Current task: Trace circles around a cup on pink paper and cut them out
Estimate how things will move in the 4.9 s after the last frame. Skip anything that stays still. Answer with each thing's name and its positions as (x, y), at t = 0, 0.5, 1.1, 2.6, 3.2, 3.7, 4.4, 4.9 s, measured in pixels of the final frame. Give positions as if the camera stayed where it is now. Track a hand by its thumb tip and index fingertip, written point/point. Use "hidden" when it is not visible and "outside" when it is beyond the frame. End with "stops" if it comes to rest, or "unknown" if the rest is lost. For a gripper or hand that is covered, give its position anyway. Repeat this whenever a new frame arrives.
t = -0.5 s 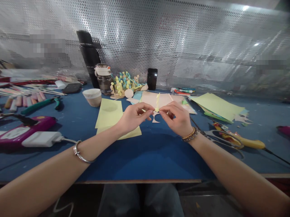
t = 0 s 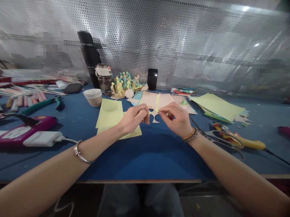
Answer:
left hand: (147, 112)/(147, 119) (156, 112)/(154, 113) (154, 112)/(155, 113) (155, 114)/(155, 111) (151, 115)/(152, 114) (156, 115)/(154, 111) (155, 113)/(152, 111) (155, 116)/(153, 111)

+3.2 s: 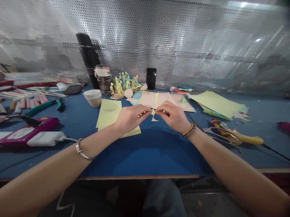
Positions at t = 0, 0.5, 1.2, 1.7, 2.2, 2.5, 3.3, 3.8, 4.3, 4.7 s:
small crumpled yellow paper ball: (153, 112) (153, 111) (153, 111) (153, 111) (153, 112) (153, 112) (163, 114) (163, 118) stops
left hand: (149, 113)/(151, 113) (154, 113)/(153, 109) (153, 112)/(150, 110) (153, 114)/(151, 110) (153, 115)/(151, 112) (153, 115)/(152, 112) (137, 101)/(137, 98) (130, 101)/(129, 100) (116, 101)/(116, 101) (129, 107)/(129, 107)
right hand: (157, 112)/(156, 113) (157, 112)/(156, 111) (157, 112)/(155, 111) (156, 112)/(156, 113) (157, 112)/(155, 114) (158, 112)/(156, 113) (165, 114)/(166, 116) (165, 117)/(165, 119) (166, 118)/(166, 120) (165, 115)/(165, 118)

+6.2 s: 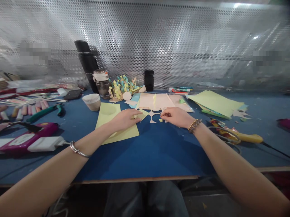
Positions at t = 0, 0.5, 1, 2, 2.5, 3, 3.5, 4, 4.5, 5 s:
small yellow paper square: (143, 114) (143, 114) (143, 115) (140, 109) (138, 103) (139, 103) (139, 103) (139, 103) (140, 106) (151, 113)
left hand: (141, 118)/(143, 114) (143, 118)/(142, 116) (139, 115)/(142, 115) (137, 109)/(139, 106) (133, 102)/(135, 99) (133, 102)/(135, 99) (133, 102)/(135, 99) (133, 103)/(135, 99) (135, 104)/(137, 101) (147, 108)/(148, 108)
right hand: (162, 117)/(162, 119) (161, 118)/(161, 120) (161, 118)/(161, 120) (160, 120)/(155, 122) (161, 123)/(158, 129) (162, 121)/(157, 126) (161, 123)/(157, 128) (162, 123)/(159, 129) (162, 118)/(157, 121) (156, 113)/(161, 117)

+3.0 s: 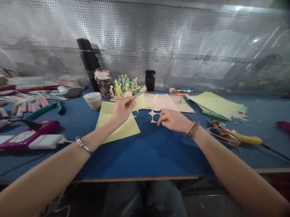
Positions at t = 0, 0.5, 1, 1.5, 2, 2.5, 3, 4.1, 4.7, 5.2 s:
small yellow paper square: (140, 102) (140, 103) (140, 103) (141, 106) (153, 113) (152, 111) (151, 108) (146, 104) (138, 98) (131, 105)
left hand: (135, 102)/(136, 99) (135, 102)/(136, 98) (135, 102)/(136, 99) (137, 103)/(138, 100) (149, 108)/(150, 108) (146, 111)/(148, 110) (148, 113)/(149, 107) (142, 108)/(143, 101) (133, 101)/(133, 93) (128, 108)/(128, 103)
right hand: (163, 121)/(158, 126) (162, 123)/(158, 128) (163, 123)/(160, 129) (163, 118)/(158, 121) (157, 113)/(163, 117) (158, 110)/(156, 108) (155, 120)/(154, 116) (174, 92)/(171, 93) (174, 97)/(168, 100) (166, 112)/(164, 112)

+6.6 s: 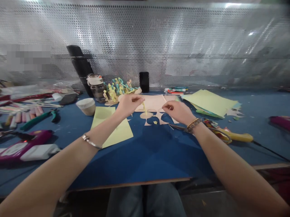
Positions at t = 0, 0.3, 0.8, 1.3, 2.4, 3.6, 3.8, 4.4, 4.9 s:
yellow paper figure on round pink base: (145, 108) (136, 119) (135, 122) (131, 123) stops
yellow hot glue gun: (230, 134) (230, 134) (230, 134) (223, 123) (158, 111) (159, 111) (160, 111) (160, 111) (169, 104)
left hand: (144, 99)/(144, 102) (142, 110)/(141, 112) (142, 112)/(143, 113) (143, 118)/(144, 116) (141, 114)/(138, 113) (142, 115)/(139, 114) stops
right hand: (164, 108)/(163, 110) (173, 101)/(171, 101) (222, 122)/(218, 119) (234, 126)/(224, 118) (153, 114)/(154, 119) (154, 116)/(162, 123) (154, 116)/(162, 122) (154, 116)/(162, 121) (162, 109)/(164, 107)

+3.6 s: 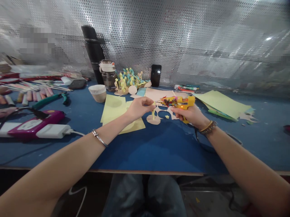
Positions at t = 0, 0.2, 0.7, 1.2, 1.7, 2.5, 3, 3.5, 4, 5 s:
small crumpled yellow paper ball: (167, 117) (167, 117) (167, 117) (167, 117) (167, 117) (164, 113) (164, 104) (163, 105) stops
yellow paper figure on round pink base: (154, 113) (154, 113) (154, 113) (153, 113) (154, 113) (154, 114) (158, 117) stops
yellow hot glue gun: (181, 102) (181, 102) (181, 103) (190, 97) (214, 119) stops
left hand: (156, 107)/(153, 106) (156, 107)/(153, 106) (156, 107)/(153, 106) (157, 108)/(153, 106) (157, 109)/(155, 106) (158, 108)/(155, 106) (162, 112)/(159, 109) stops
right hand: (170, 109)/(177, 116) (170, 109)/(177, 116) (170, 109)/(177, 115) (179, 102)/(180, 101) (212, 122)/(212, 115) (165, 114)/(161, 111) (164, 107)/(166, 103) (163, 107)/(165, 104) (162, 108)/(164, 106) (162, 108)/(163, 106)

